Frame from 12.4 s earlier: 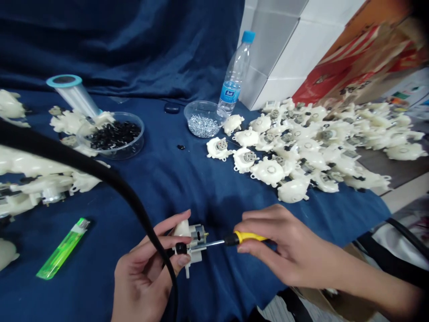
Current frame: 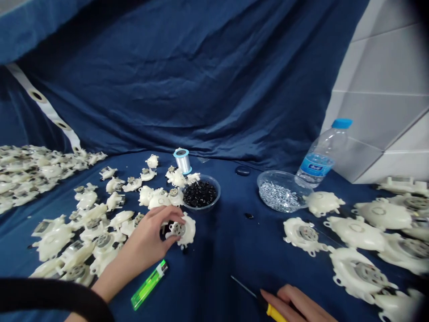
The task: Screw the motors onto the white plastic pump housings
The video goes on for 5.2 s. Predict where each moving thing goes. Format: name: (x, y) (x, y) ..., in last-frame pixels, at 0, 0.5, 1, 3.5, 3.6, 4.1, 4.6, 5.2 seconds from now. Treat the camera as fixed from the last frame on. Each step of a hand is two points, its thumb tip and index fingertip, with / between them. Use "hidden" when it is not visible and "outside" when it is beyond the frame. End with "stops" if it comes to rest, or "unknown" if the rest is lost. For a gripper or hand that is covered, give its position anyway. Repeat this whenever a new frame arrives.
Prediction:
yellow-handled screwdriver: hidden hidden (277, 299) (281, 177) (285, 174) outside outside outside
white pump housing with motor: (182, 230) (198, 314) (198, 314) hidden outside outside outside outside
small black plastic clip: hidden (190, 229) hidden hidden outside outside outside outside
left hand: (178, 231)/(184, 221) (189, 273)/(197, 263) (193, 234)/(200, 235) unknown

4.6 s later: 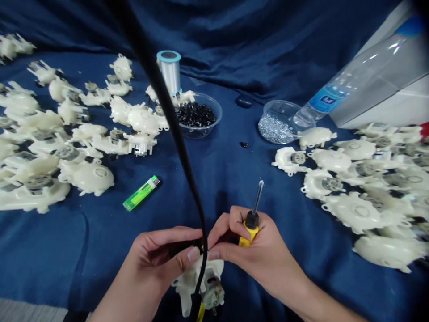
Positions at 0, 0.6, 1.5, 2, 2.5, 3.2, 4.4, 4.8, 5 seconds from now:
yellow-handled screwdriver: (250, 229) (242, 228) (302, 293) outside outside (313, 309) (266, 201) (262, 200) (257, 202)
white pump housing with motor: (201, 283) (202, 281) outside outside outside (248, 317) (220, 185) stops
small black plastic clip: (197, 248) (195, 243) (236, 303) (240, 314) (235, 311) (229, 308) (211, 174) stops
left hand: (201, 246)/(196, 233) (200, 246)/(202, 236) (238, 303)/(250, 316) (247, 307)/outside (261, 313)/outside (239, 296)/(251, 321) (212, 177)/(224, 173) (211, 181)/(225, 173) (208, 178)/(225, 173)
right hand: (204, 255)/(241, 247) (201, 260)/(241, 240) outside/(298, 311) outside outside (284, 312)/(292, 309) (263, 207)/(265, 196) (257, 206)/(259, 195) (255, 207)/(257, 195)

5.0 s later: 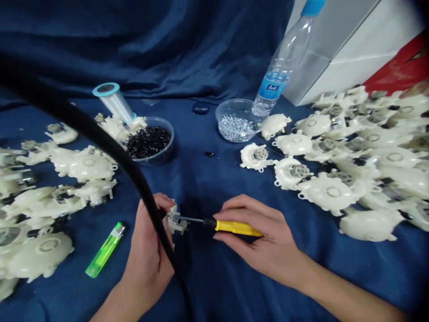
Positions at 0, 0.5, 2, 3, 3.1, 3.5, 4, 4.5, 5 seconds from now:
yellow-handled screwdriver: (219, 225) (219, 223) (216, 222) (216, 216) (215, 219) (213, 217) (213, 219) stops
white pump housing with motor: (176, 220) (172, 224) (169, 225) (167, 226) (166, 226) (162, 226) (162, 225) (159, 227) (158, 227)
small black plastic clip: (163, 213) (162, 214) (158, 213) (160, 213) (158, 213) (155, 212) (155, 210) (152, 211) (151, 211)
left hand: (164, 214)/(174, 206) (163, 215)/(178, 193) (157, 220)/(172, 205) (161, 214)/(163, 206) (158, 214)/(160, 206) (157, 211)/(160, 206) (156, 208)/(161, 205) stops
right hand: (219, 230)/(214, 220) (223, 225)/(218, 215) (217, 226)/(213, 218) (219, 221)/(210, 212) (216, 227)/(212, 215) (217, 224)/(211, 213) (216, 226)/(211, 214) (214, 227)/(210, 215) (210, 228)/(208, 219)

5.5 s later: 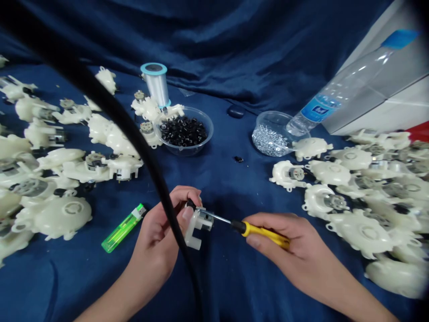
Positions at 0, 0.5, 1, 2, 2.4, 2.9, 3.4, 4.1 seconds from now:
yellow-handled screwdriver: (247, 230) (248, 230) (253, 232) (256, 223) (257, 218) (258, 219) (254, 228) (252, 233)
white pump housing with motor: (197, 224) (196, 224) (197, 226) (192, 227) (196, 224) (202, 223) (208, 221) (211, 232)
small black plastic clip: (191, 205) (191, 203) (195, 205) (195, 210) (203, 204) (208, 204) (205, 200) (208, 211)
left hand: (191, 204)/(200, 205) (194, 201)/(203, 210) (197, 202)/(207, 212) (199, 205)/(212, 220) (203, 203)/(218, 196) (204, 203)/(214, 202) (201, 200)/(206, 205) (205, 211)/(208, 217)
right hand: (242, 235)/(239, 235) (252, 231)/(241, 228) (260, 230)/(244, 213) (255, 229)/(251, 226) (255, 229)/(253, 216) (265, 222)/(257, 210) (263, 229)/(254, 221) (249, 236)/(246, 226)

